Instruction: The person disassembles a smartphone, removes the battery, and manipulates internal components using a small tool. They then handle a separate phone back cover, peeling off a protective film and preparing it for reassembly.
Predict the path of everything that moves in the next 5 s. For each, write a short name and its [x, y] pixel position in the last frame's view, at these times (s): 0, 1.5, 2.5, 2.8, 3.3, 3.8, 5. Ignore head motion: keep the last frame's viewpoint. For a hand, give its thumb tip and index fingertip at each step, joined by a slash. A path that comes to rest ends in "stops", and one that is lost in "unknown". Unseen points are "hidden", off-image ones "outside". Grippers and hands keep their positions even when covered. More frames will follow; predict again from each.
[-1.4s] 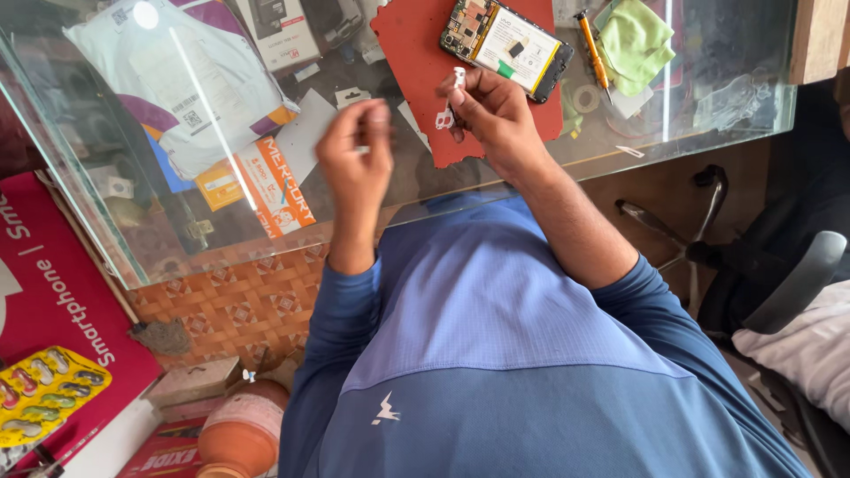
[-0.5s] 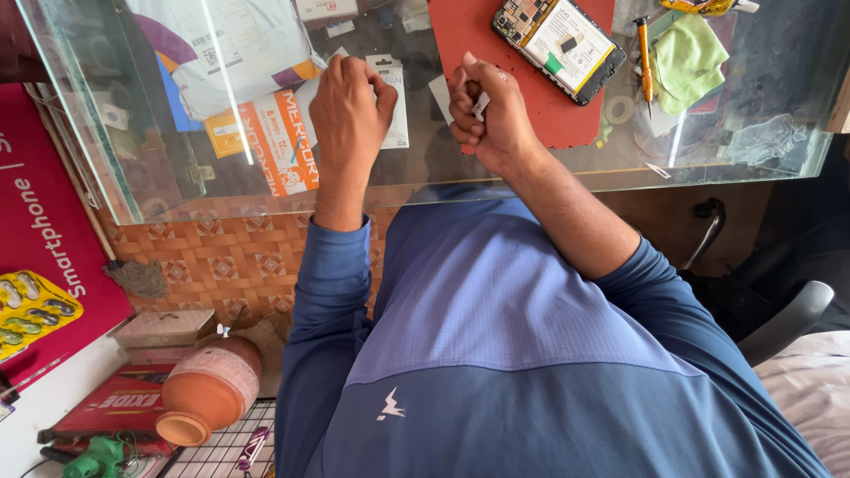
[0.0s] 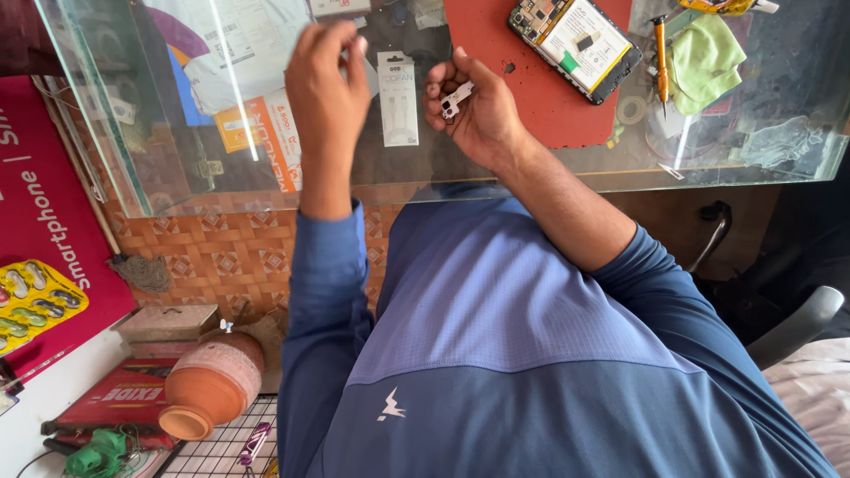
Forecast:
left hand: [366, 41]/[357, 36] [382, 48]/[376, 49] [419, 51]/[407, 50] [421, 60]/[425, 54] [376, 9]/[370, 6] [423, 86]/[428, 75] [313, 72]/[310, 80]
right hand: [464, 49]/[440, 83] [474, 48]/[439, 72] [479, 46]/[436, 64] stops

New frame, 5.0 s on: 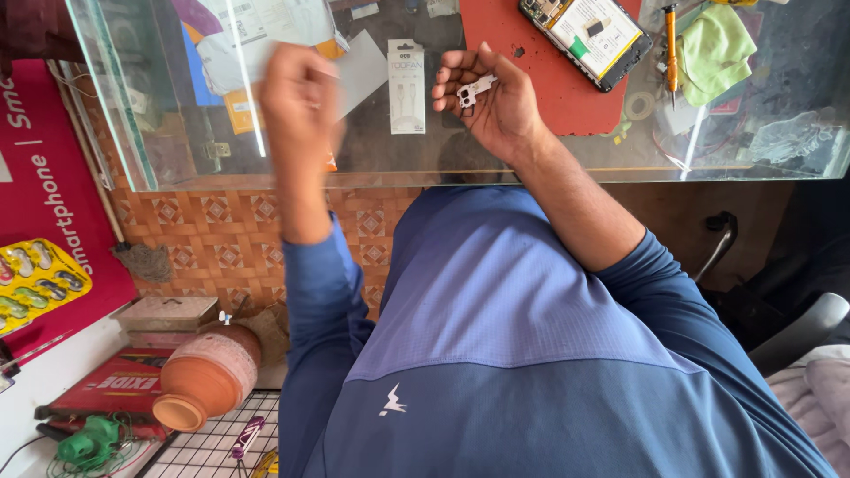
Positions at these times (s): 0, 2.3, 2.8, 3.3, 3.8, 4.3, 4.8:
opened smartphone with exposed battery: [586, 33] [586, 33] [586, 33] [586, 33] [586, 33] [696, 42] [482, 127]
black back cover with astronaut print: hidden hidden hidden hidden outside [602, 103] [450, 123]
left hand: [329, 65]/[325, 73] [635, 97]/[650, 99] [634, 93]/[646, 97] [653, 87]/[663, 88] [554, 58]/[592, 45] [453, 136]/[461, 107] [448, 161]/[435, 130]
right hand: [487, 44]/[448, 64] outside unknown

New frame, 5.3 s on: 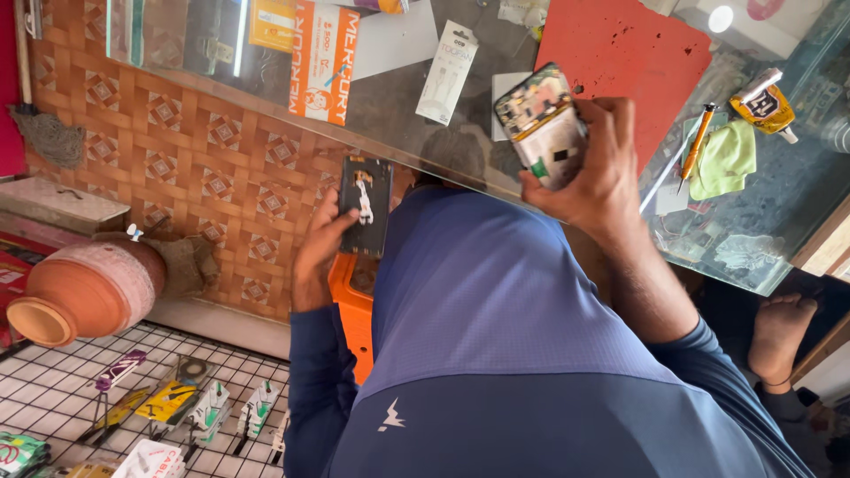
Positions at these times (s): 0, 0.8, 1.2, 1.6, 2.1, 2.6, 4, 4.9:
opened smartphone with exposed battery: [543, 126] [510, 126] [505, 130] [514, 128] [509, 123] [514, 127] [327, 154] [370, 34]
black back cover with astronaut print: [365, 203] [430, 56] stops
white paper sheet: [394, 36] [394, 36] [420, 7] [327, 61] [300, 61] [325, 49] [379, 24] [379, 24]
orange Mercury packet: [323, 62] [323, 62] [323, 62] [323, 62] [323, 62] [353, 66] [347, 45] [347, 45]
left hand: [360, 208]/[359, 184] [416, 59]/[400, 21] [400, 46]/[387, 3] [311, 64]/[326, 72] [318, 69]/[279, 49] [313, 65]/[294, 47] [318, 151]/[314, 132] [461, 127]/[449, 75]
right hand: [529, 172]/[577, 103] [493, 179]/[547, 118] [489, 181]/[539, 121] [496, 178]/[549, 114] [493, 175]/[543, 109] [495, 176]/[548, 115] [407, 205]/[412, 175] [513, 209]/[518, 212]

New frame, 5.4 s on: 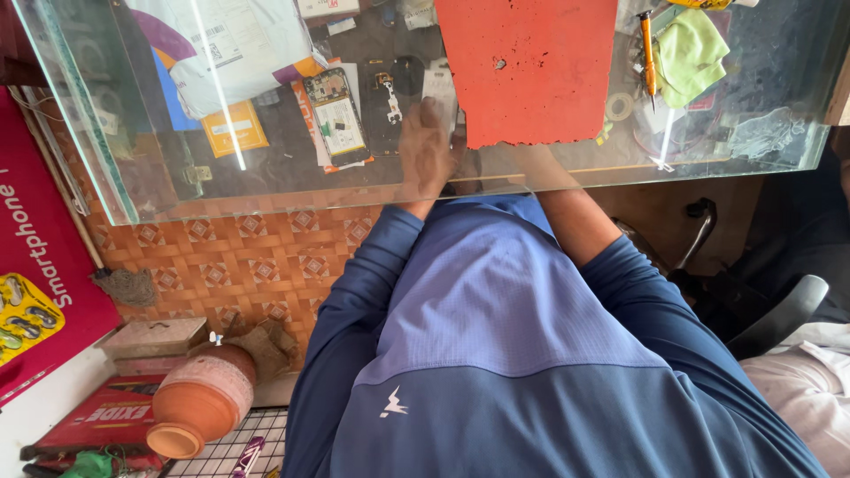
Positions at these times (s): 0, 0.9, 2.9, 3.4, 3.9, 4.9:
slim white cable box: [440, 96] [361, 249] outside outside outside [216, 421]
white box with blue circle print: [451, 135] [445, 222] hidden hidden hidden hidden
left hand: [455, 134]/[432, 100] [358, 258]/[364, 236] outside outside outside outside
right hand: [480, 95]/[484, 76] [488, 201]/[434, 210] unknown

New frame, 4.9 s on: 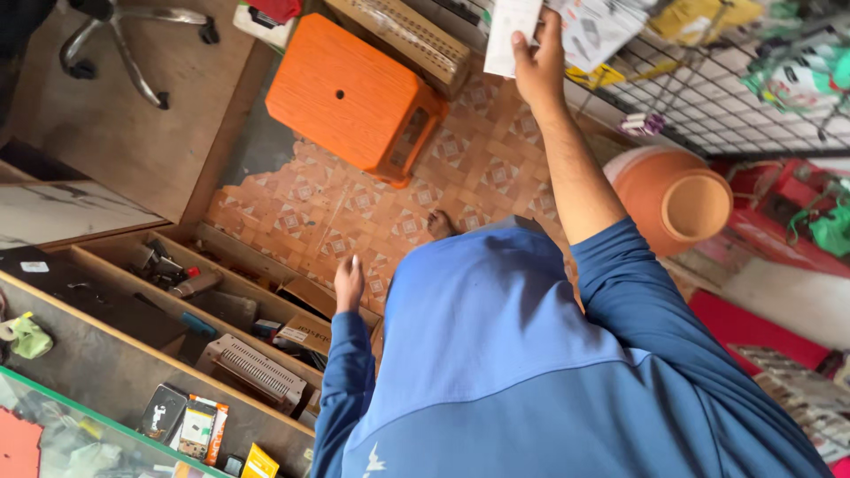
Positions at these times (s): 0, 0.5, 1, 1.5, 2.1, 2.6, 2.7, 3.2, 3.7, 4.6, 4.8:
slim white cable box: [511, 33] [517, 68] hidden hidden hidden hidden hidden hidden hidden hidden hidden
red work mat: [17, 445] [17, 445] [17, 445] [17, 445] [17, 445] [17, 445] [17, 445] outside outside stops
left hand: [361, 235]/[358, 238] [335, 319]/[340, 321] [260, 320]/[253, 313] [485, 136]/[491, 128] [623, 248]/[632, 243] outside outside unknown
right hand: [510, 21]/outside [507, 44]/[536, 9] [426, 141]/[441, 152] [382, 229]/[347, 211] [460, 250]/[464, 237] unknown

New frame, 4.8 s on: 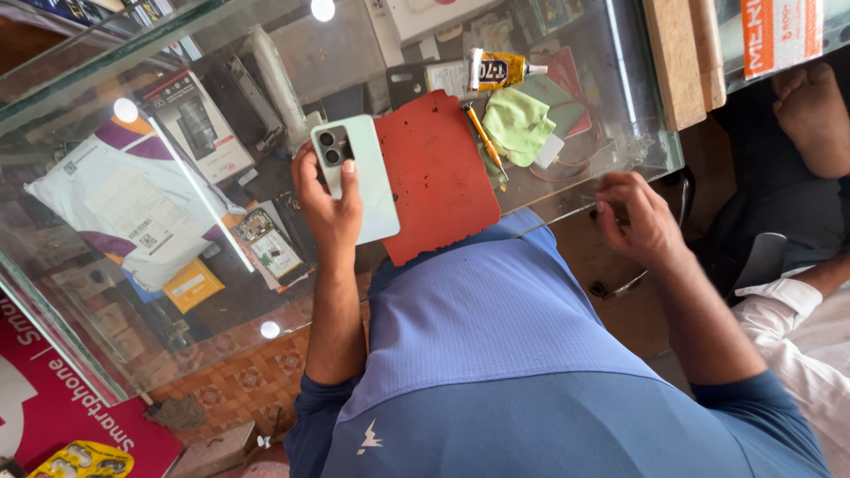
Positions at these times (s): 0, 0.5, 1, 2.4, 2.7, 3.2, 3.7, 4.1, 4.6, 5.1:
pale green smartphone: [356, 179] [368, 182] [378, 193] [400, 221] [404, 222] [402, 220] [404, 217] [405, 219] [400, 193] [397, 184]
orange screwdriver: [483, 137] [491, 119] [474, 106] [474, 106] [474, 106] [474, 106] [474, 106] [474, 106] hidden hidden
light green cloth: [518, 126] [520, 116] [509, 98] stops
thin metal pry blade: hidden hidden hidden [434, 165] [435, 169] [431, 167] [423, 168] [432, 166] [427, 153] [417, 147]
left hand: [349, 162]/[328, 143] [356, 168]/[332, 146] [390, 168]/[348, 152] [409, 206]/[364, 182] [416, 206]/[370, 184] [414, 202]/[370, 181] [415, 203]/[371, 185] [418, 206]/[375, 188] [410, 183]/[378, 167] [410, 166]/[380, 154]
right hand: [600, 197]/[603, 190] [496, 157]/[497, 154] [485, 131]/[486, 125] [447, 164]/[457, 154] [444, 167]/[458, 162] [439, 170]/[454, 162] [422, 171]/[446, 178] [444, 160]/[469, 162] [442, 144]/[448, 134] [428, 139]/[431, 130]

